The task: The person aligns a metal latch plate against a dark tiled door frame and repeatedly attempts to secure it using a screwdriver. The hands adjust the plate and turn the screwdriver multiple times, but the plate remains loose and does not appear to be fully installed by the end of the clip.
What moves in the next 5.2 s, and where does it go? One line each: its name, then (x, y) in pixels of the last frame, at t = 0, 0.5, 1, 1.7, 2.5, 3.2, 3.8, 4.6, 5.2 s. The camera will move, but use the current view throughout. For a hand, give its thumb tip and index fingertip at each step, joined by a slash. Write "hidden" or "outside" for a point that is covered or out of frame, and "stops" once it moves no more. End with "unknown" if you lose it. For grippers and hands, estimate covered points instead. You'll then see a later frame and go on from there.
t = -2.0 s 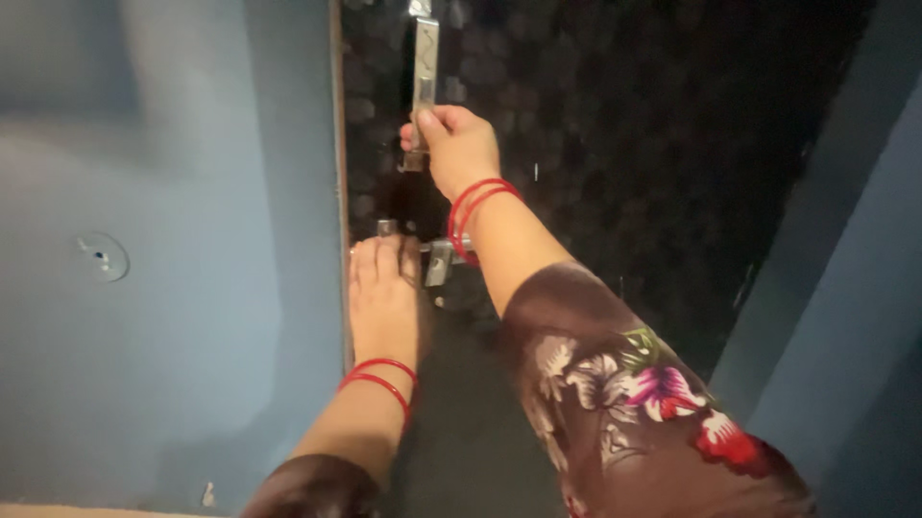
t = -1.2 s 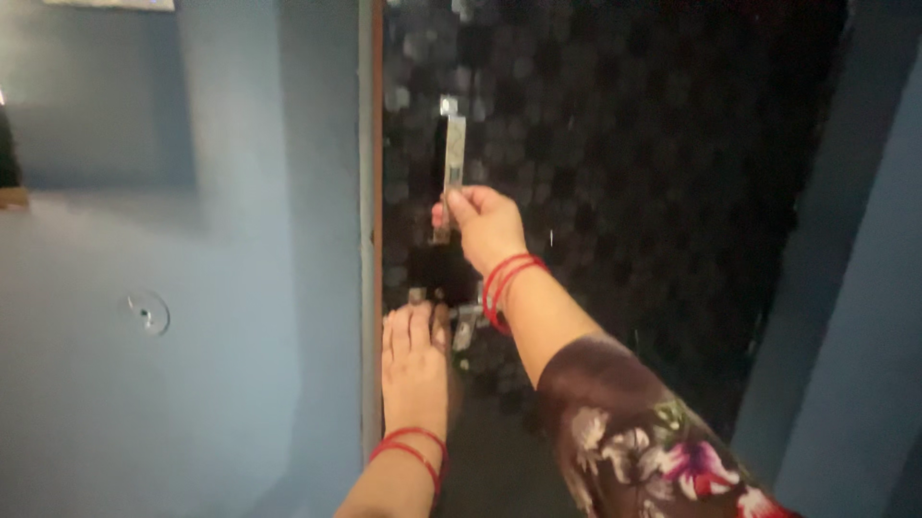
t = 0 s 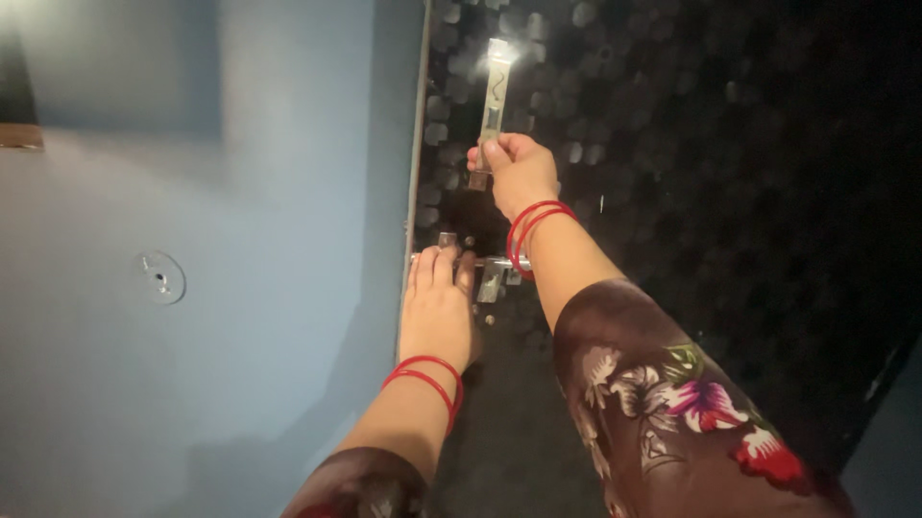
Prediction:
black patterned door with metal handle: (634, 239) (631, 243) (630, 245) (619, 241) (602, 235) (614, 234) (624, 241) (626, 239) (607, 221)
left hand: (465, 306)/(466, 251) (464, 310)/(462, 253) (457, 302)/(463, 253) (454, 306)/(462, 251) (451, 301)/(454, 255) (455, 290)/(455, 251) (449, 298)/(456, 249) (457, 298)/(460, 247) (449, 293)/(455, 239)
right hand: (486, 141)/(480, 143) (476, 144)/(470, 143) (477, 145)/(469, 145) (476, 150)/(467, 150) (475, 159)/(466, 159) (470, 144)/(462, 144) (469, 138)/(462, 139) (477, 143)/(472, 141) (486, 140)/(478, 137)

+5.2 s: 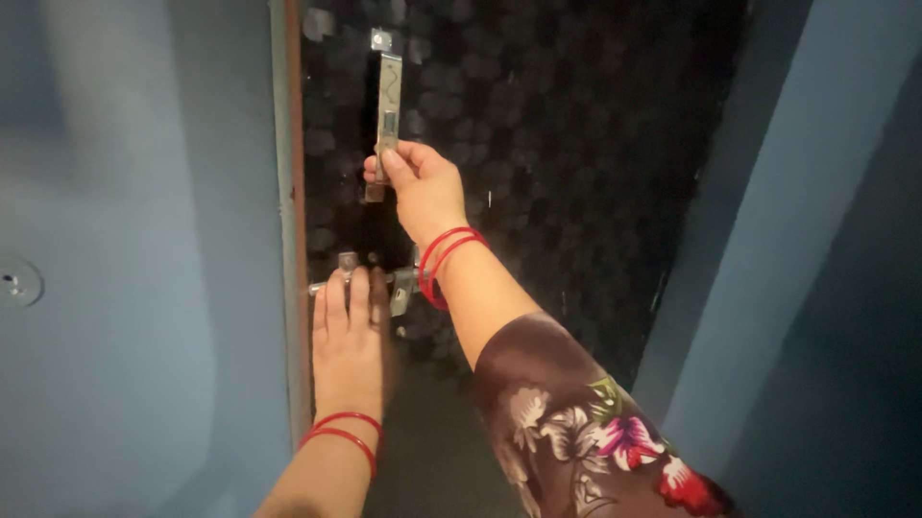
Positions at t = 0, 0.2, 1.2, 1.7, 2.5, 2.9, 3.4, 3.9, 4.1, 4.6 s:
black patterned door with metal handle: (519, 232) (514, 229) (530, 239) (536, 234) (529, 235) (517, 233) (505, 229) (507, 231) (523, 238) (538, 233)
left hand: (373, 323)/(372, 268) (374, 325)/(373, 269) (371, 329)/(372, 274) (386, 329)/(371, 267) (375, 328)/(368, 268) (367, 326)/(368, 269) (366, 324)/(365, 272) (394, 330)/(372, 273) (397, 325)/(383, 269) (399, 317)/(388, 262)
right hand: (388, 155)/(378, 150) (388, 153)/(379, 149) (383, 157)/(373, 154) (373, 146)/(365, 141) (374, 154)/(366, 148) (379, 156)/(371, 151) (384, 157)/(377, 156) (380, 110)/(364, 126) (391, 113)/(372, 133) (390, 95)/(374, 118)

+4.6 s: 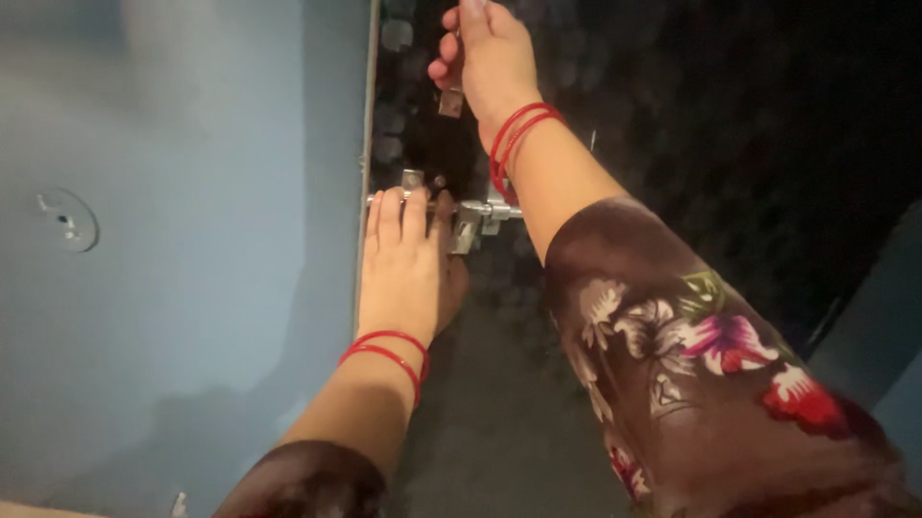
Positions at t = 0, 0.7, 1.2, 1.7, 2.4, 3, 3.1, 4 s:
black patterned door with metal handle: (627, 178) (618, 174) (591, 157) (590, 160) (621, 175) (627, 177) (625, 176) (599, 164)
left hand: (447, 257)/(443, 190) (447, 271)/(441, 197) (437, 266)/(436, 200) (434, 265)/(435, 198) (438, 256)/(440, 185) (445, 256)/(444, 184) (435, 253)/(442, 186) (427, 254)/(434, 193)

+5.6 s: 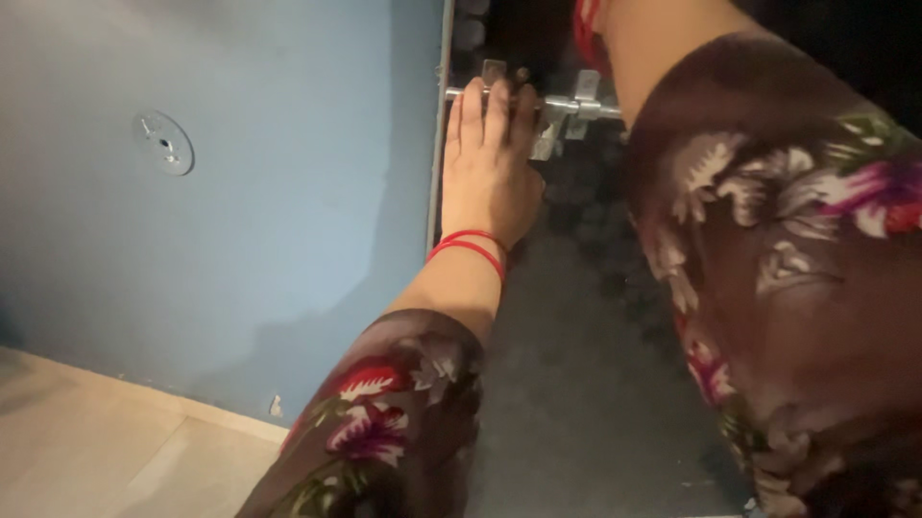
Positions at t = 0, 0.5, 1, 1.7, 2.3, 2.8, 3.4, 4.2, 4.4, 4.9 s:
black patterned door with metal handle: (591, 194) (583, 197) (697, 59) (687, 47) (721, 75) (733, 74) (710, 77) (663, 31) (674, 42) (710, 72)
left hand: (519, 162)/(525, 82) (508, 186)/(507, 107) (499, 180)/(499, 113) (507, 189)/(500, 121) (516, 179)/(511, 102) (514, 170)/(514, 89) (505, 190)/(496, 106) (506, 192)/(495, 112) (501, 186)/(495, 119) (508, 199)/(497, 109)

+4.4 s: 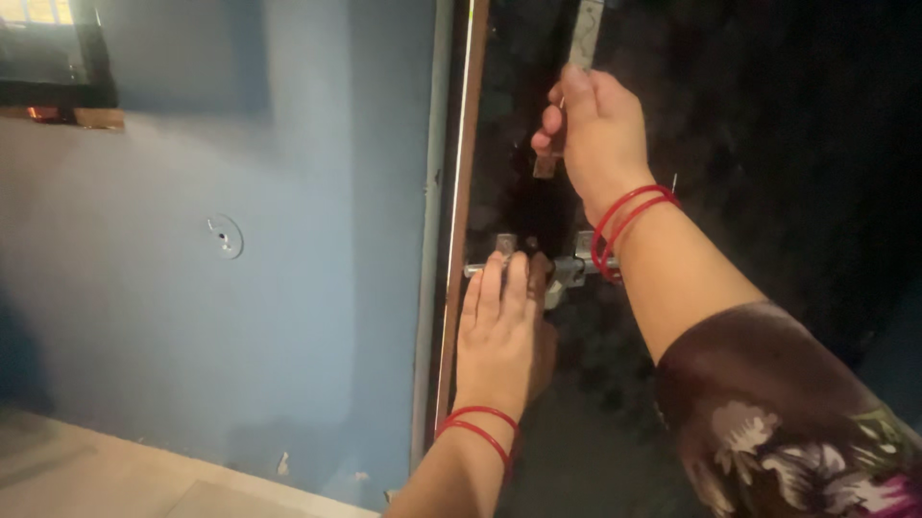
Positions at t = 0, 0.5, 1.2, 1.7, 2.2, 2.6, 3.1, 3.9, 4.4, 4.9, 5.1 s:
black patterned door with metal handle: (700, 216) (733, 237) (748, 224) (712, 222) (696, 214) (684, 214) (703, 226) (724, 227) (713, 222) (693, 205) (684, 200)
left hand: (535, 316)/(533, 262) (542, 328)/(535, 256) (547, 318)/(539, 246) (532, 322)/(521, 246) (521, 311)/(514, 241) (524, 299)/(514, 245) (531, 295)/(522, 247) (528, 308)/(519, 238) (530, 301)/(518, 239) (518, 290)/(512, 233) (516, 289)/(509, 234)
right hand: (571, 69)/(553, 99) (564, 61)/(545, 92) (563, 66)/(542, 85) (536, 64)/(519, 86) (543, 52)/(522, 80) (544, 60)/(525, 81) (528, 66)/(509, 74) (528, 37)/(505, 60) (527, 51)/(509, 71) stops

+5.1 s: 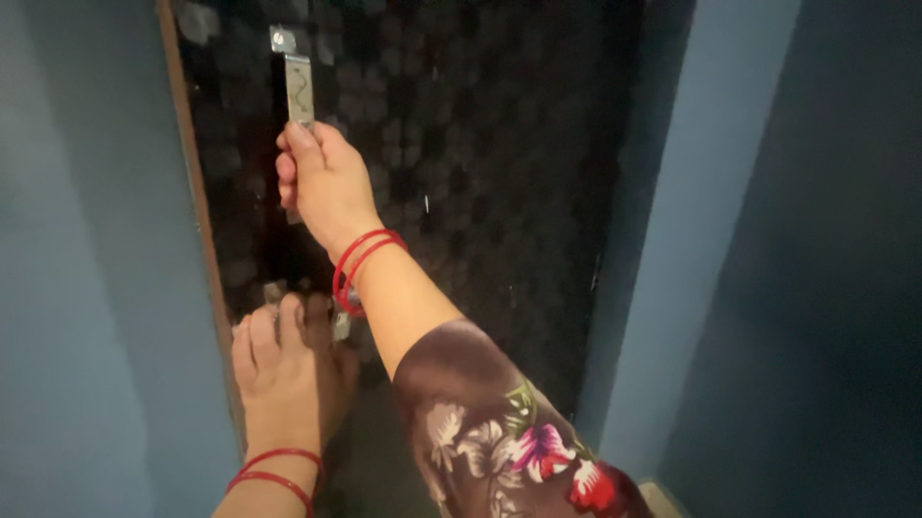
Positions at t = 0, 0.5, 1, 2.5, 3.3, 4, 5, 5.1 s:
black patterned door with metal handle: (454, 237) (460, 241) (474, 247) (469, 237) (424, 223) (463, 246) (480, 246) (478, 246)
right hand: (294, 126)/(281, 145) (297, 129)/(285, 149) (286, 124)/(272, 144) (291, 114)/(274, 135) (292, 113)/(274, 133) (280, 128)/(265, 139) (271, 116)/(257, 132) (273, 116)/(259, 132)

